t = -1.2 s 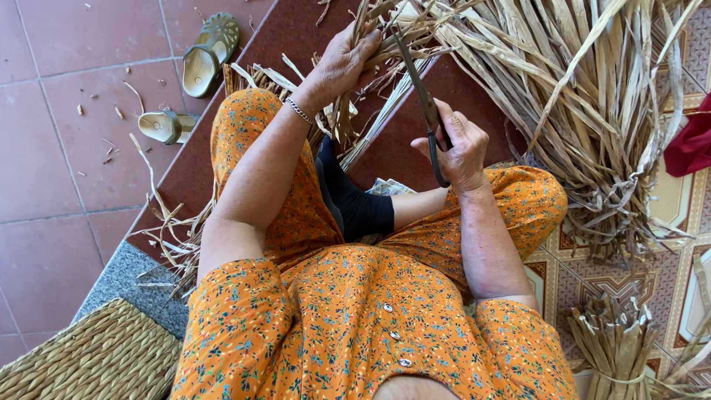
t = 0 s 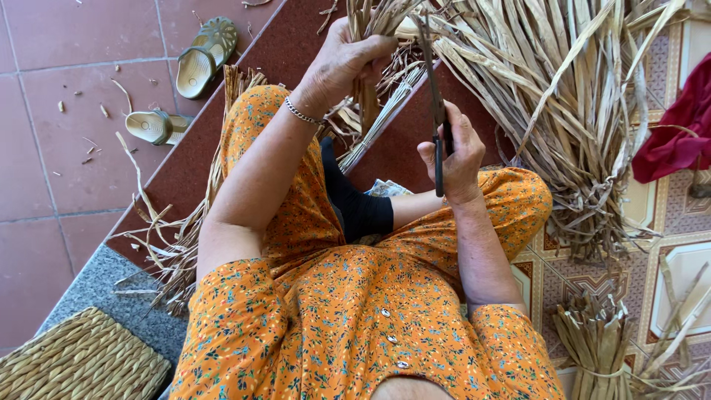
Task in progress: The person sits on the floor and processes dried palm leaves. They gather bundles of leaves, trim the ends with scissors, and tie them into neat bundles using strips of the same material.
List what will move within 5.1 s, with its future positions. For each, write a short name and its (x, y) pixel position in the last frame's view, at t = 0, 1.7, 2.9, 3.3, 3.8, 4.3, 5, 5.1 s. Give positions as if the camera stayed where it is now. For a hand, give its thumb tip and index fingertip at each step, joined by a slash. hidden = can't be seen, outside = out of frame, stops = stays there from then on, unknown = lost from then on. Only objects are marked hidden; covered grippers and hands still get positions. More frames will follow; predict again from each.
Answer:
black-handled scissors: (438, 111) (404, 113) (351, 94) stops
right hand: (421, 143)/(444, 103) (441, 137)/(450, 111) (459, 122)/(468, 103) (464, 118)/(466, 92) (463, 111)/(464, 91) (460, 108)/(458, 89) (455, 112)/(454, 93) (455, 111)/(454, 92)

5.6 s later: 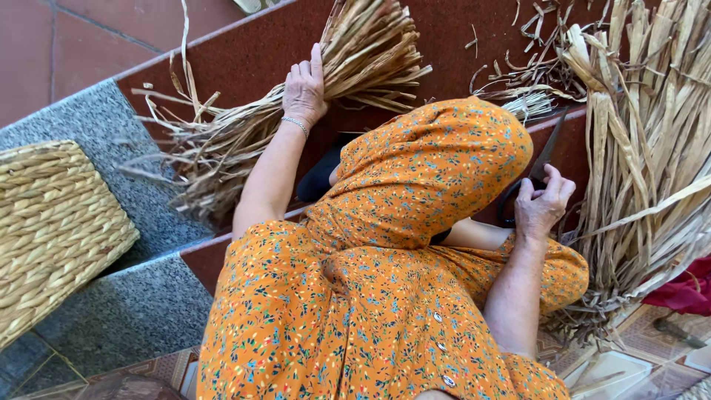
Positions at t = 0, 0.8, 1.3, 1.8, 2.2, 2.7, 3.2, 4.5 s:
thick bundle of trimmed dried leaves: (294, 106) (331, 75) (437, 221) (445, 233) (454, 241) (417, 199) (445, 182) (452, 170)
single dried leaf tying strip: hidden hidden hidden hidden hidden hidden (349, 155) (534, 82)
left hand: (318, 98)/(312, 44) (383, 26)/outside (386, 189)/(444, 138) (397, 249)/(455, 152) (424, 263)/(483, 121) (389, 217)/(415, 142) (400, 201)/(415, 170) (429, 162)/(453, 124)
right hand: (527, 180)/(546, 165) (495, 215)/(474, 166) (511, 256)/(495, 152) (496, 197)/(471, 147) (477, 223)/(467, 150) (362, 229)/(372, 161) (379, 221)/(388, 145) (568, 118)/(561, 121)

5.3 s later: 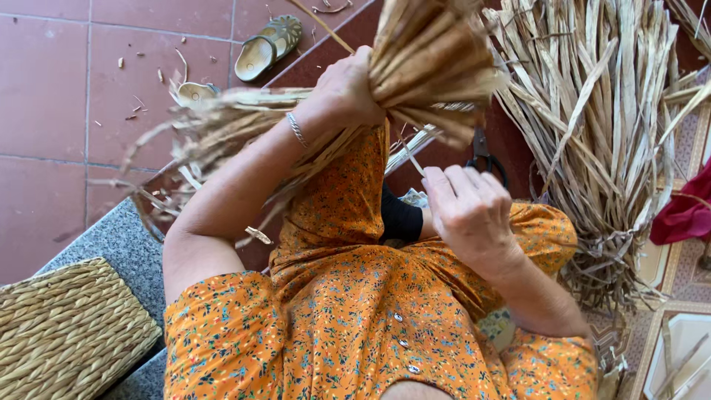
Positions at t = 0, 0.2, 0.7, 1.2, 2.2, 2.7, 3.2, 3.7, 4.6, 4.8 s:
thick bundle of trimmed dried leaves: (339, 111) (323, 115) (368, 143) (350, 122) (323, 132) (319, 139) (328, 135) (326, 144) (316, 155) (308, 146)
single dried leaf tying strip: (411, 156) (406, 124) (402, 130) (380, 102) (373, 117) (401, 118) (398, 119) (399, 123) (399, 128) (385, 129)
left hand: (381, 114)/(370, 65) (392, 131)/(395, 89) (387, 175)/(431, 121) (390, 122)/(381, 76) (378, 132)/(404, 94) (407, 105)/(432, 57) (399, 120)/(402, 102) (397, 136)/(406, 114) (421, 150)/(417, 136) (401, 140)/(395, 125)
right hand: (426, 181)/(431, 173) (430, 150)/(438, 147) (456, 90)/(455, 83) (404, 139)/(402, 139) (406, 128)/(406, 121) (408, 119)/(413, 116) (401, 124)/(405, 122) (412, 120)/(425, 114) (429, 130)/(426, 126) (418, 133)/(416, 121)

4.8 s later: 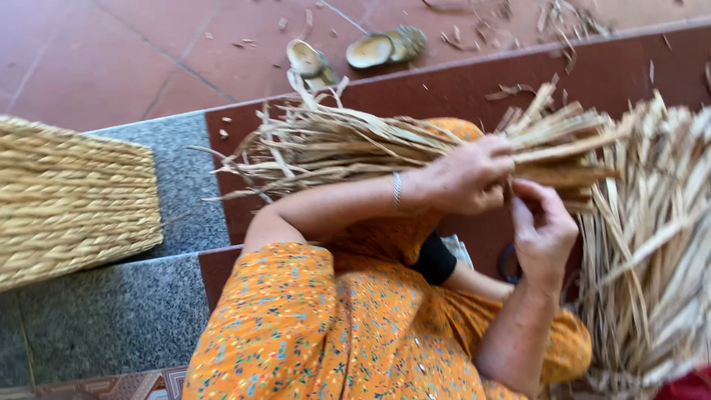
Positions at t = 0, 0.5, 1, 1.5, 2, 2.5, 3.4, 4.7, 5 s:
thick bundle of trimmed dried leaves: (428, 153) (462, 152) (473, 151) (456, 146) (266, 52) (319, 117) (348, 116) stops
single dried leaf tying strip: (510, 178) (513, 155) (518, 147) (500, 129) (402, 101) (343, 84) (376, 97) stops
thin bunch of long dried leaves: hidden hidden hidden hidden hidden hidden (612, 222) (573, 167) (493, 51)
left hand: (499, 190)/(504, 175) (491, 142)/(474, 143) (487, 173)/(500, 121) (449, 162)/(473, 111) (318, 69)/(308, 18) (333, 109)/(327, 73) (571, 200)/(571, 183) (579, 58)/(579, 78) outside
right hand: (519, 193)/(523, 182) (516, 186)/(524, 193) (512, 198)/(527, 192) (555, 211)/(560, 213) (563, 229)/(563, 231) (599, 220)/(603, 217) (608, 212)/(620, 213) (587, 371)/(631, 358) (589, 380)/(658, 379)

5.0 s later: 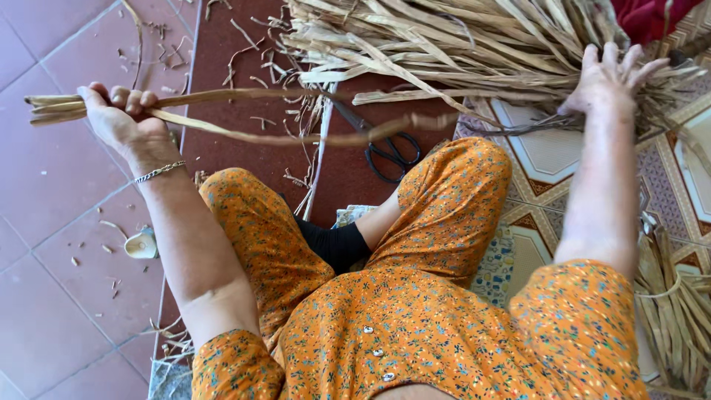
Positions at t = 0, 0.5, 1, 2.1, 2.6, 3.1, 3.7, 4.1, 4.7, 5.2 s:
thin bunch of long dried leaves: (183, 111) (190, 136) (248, 116) (246, 134) (252, 134) (249, 134) (267, 128) (275, 100) (287, 94) (314, 76)
left hand: (74, 89)/(98, 91) (126, 68)/(156, 76) (236, 65)/(239, 57) (237, 71)/(238, 75) (247, 73)/(253, 77) (248, 78)/(253, 80) (254, 63)/(261, 52) (267, 38)/(275, 34) (290, 53)/(295, 56) (323, 59)/(325, 50)
right hand: (565, 111)/(592, 39) (397, 73)/(402, 58) (338, 85)/(339, 81) (375, 89)/(376, 81) (360, 88)/(369, 88) (327, 64)/(326, 64) (321, 25)/(328, 19) (324, 39)/(338, 30) (295, 28)/(310, 19) (294, 60)/(302, 43)

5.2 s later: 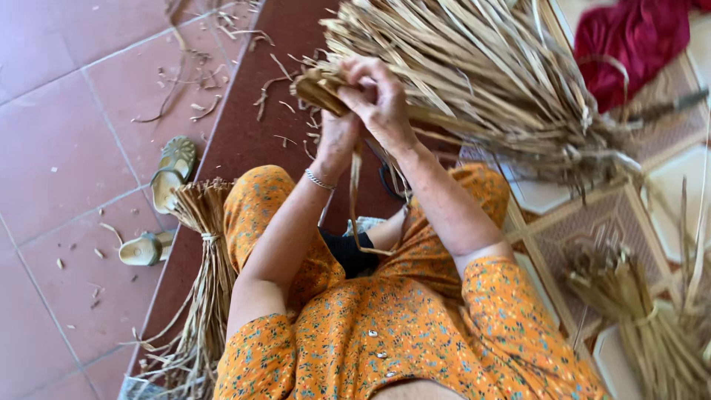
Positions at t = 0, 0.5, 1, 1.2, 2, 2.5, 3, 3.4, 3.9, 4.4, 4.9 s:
thin bunch of long dried leaves: (355, 106) (352, 114) (315, 106) (260, 105) (148, 113) (269, 125) (332, 116) (278, 111) (271, 123) (279, 134) (285, 138)
left hand: (365, 93)/(365, 87) (309, 80)/(323, 90) (253, 67)/(266, 75) (183, 73)/(200, 80) (105, 81)/(89, 63) (282, 96)/(288, 98) (352, 110)/(355, 106) (263, 80)/(282, 75) (252, 82)/(268, 96) (278, 91)/(287, 98) (291, 96)/(293, 103)
right hand: (344, 90)/(352, 77) (478, 151)/(490, 127) (510, 154)/(531, 136) (532, 167)/(545, 149) (415, 128)/(415, 119) (406, 106)/(407, 109) (368, 112)/(366, 112) (384, 142)/(379, 136) (380, 154)/(377, 145) (359, 133)/(365, 132) (396, 121)/(399, 112)

